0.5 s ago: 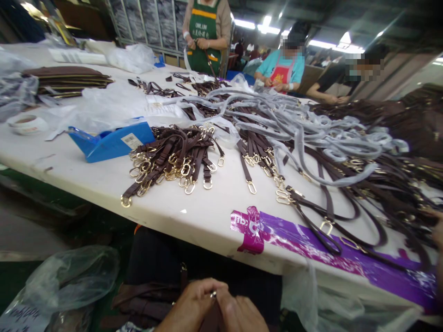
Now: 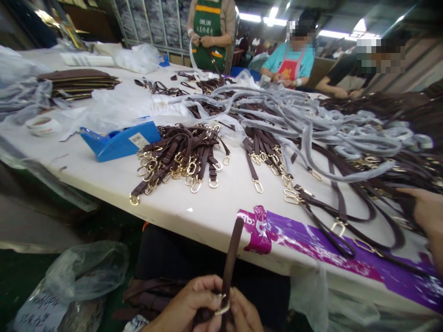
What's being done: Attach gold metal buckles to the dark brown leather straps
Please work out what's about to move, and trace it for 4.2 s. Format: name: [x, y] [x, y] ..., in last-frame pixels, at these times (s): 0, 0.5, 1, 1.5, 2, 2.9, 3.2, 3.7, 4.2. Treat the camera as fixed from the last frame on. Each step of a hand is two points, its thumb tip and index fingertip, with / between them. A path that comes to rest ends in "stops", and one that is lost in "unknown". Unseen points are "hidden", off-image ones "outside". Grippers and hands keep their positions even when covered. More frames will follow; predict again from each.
dark brown leather strap: [229, 267] [212, 272] [218, 274] [223, 292] [223, 296] [226, 293] [225, 295] [227, 302] [218, 295]
gold metal buckle: [222, 307] [220, 303] [223, 300] [211, 293] [215, 297] [218, 293] [216, 295] [215, 301] [189, 301]
left hand: [221, 300]/[228, 297] [223, 321]/[228, 289] [220, 311]/[224, 290] [219, 309]/[214, 289] [220, 319]/[218, 298] [214, 304]/[213, 294] [217, 307]/[218, 295] [218, 305]/[211, 300] [200, 282]/[199, 290]

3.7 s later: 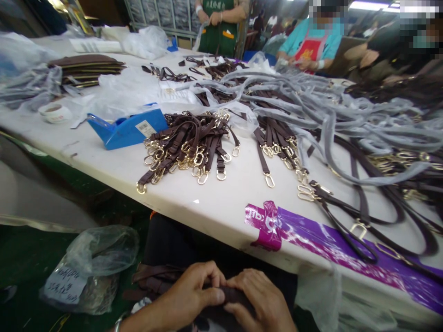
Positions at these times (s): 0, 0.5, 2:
dark brown leather strap: [233, 296] [223, 289] [219, 284]
gold metal buckle: [220, 294] [194, 292] [205, 282]
left hand: [223, 298]/[215, 292] [205, 274]/[204, 281] [214, 292]/[209, 281]
right hand: [230, 305]/[230, 293] [238, 303]/[234, 290] [242, 296]/[225, 281]

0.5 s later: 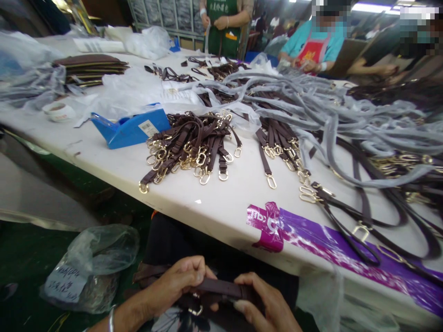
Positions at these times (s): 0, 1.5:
gold metal buckle: [196, 291] [206, 281]
left hand: [207, 274]/[205, 281] [215, 292]/[211, 280]
right hand: [240, 303]/[235, 290] [243, 296]/[226, 281]

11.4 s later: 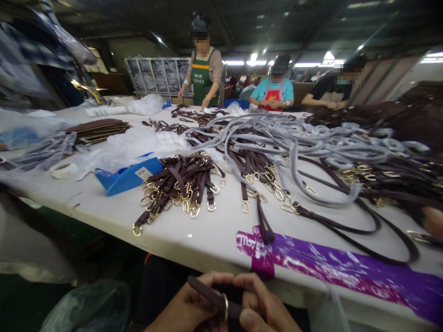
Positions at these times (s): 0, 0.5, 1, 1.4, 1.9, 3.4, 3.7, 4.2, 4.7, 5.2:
dark brown leather strap: [213, 297] outside [282, 296] [281, 305] [277, 300] [224, 305] [220, 317] [230, 301] outside outside
gold metal buckle: [225, 307] outside [244, 326] outside outside [238, 331] outside outside outside outside
left hand: [225, 299]/[231, 281] [235, 313]/[234, 287] [244, 318]/[250, 316] [247, 324]/outside [249, 328]/outside [240, 325]/[245, 317] outside outside outside outside
right hand: [243, 315]/[232, 291] outside/[225, 274] [273, 281]/[243, 286] [268, 292]/[241, 306] [263, 291]/[239, 311] [250, 321]/outside outside [245, 325]/[231, 293] outside/[249, 331] outside

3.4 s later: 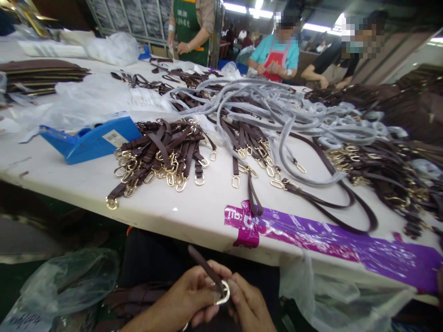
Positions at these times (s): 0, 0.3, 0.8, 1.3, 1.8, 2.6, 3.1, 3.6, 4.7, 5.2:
dark brown leather strap: [210, 270] [205, 279] [216, 268] [221, 294] [221, 299] [212, 308] [214, 308] [210, 309] [207, 314] outside
gold metal buckle: [222, 292] [224, 296] [224, 302] [211, 297] [210, 301] [205, 308] [207, 309] [203, 309] [201, 314] outside
left hand: [225, 288]/[229, 279] [212, 314]/[216, 297] [222, 323]/[228, 298] [216, 317]/[213, 294] [214, 321]/[215, 300] outside/[221, 312] [215, 331]/[220, 298] [210, 330]/[210, 311] outside/[212, 314] outside
right hand: [233, 282]/[227, 297] [242, 295]/[237, 303] [230, 288]/[218, 263] [242, 301]/[232, 290] [244, 305]/[236, 303] [231, 321]/[229, 317] [230, 315]/[229, 317] [227, 313]/[226, 317] unknown

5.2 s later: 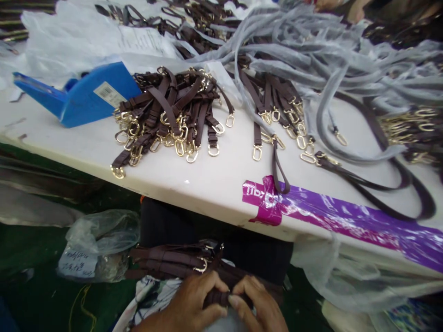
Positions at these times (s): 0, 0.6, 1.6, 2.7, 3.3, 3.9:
dark brown leather strap: [221, 298] [218, 303] [218, 305] [229, 289] [244, 296] [244, 300]
gold metal buckle: [215, 297] [211, 302] [211, 305] [240, 288] [254, 295] [248, 300]
left hand: [221, 315]/[225, 297] [216, 322]/[223, 305] [218, 320]/[222, 305] [222, 294]/[220, 284] [234, 300]/[223, 299] [237, 305]/[223, 298]
right hand: [234, 298]/[235, 305] [228, 304]/[231, 320] [226, 304]/[231, 315] [239, 303]/[233, 295] [231, 317]/[232, 294] [235, 324]/[236, 294]

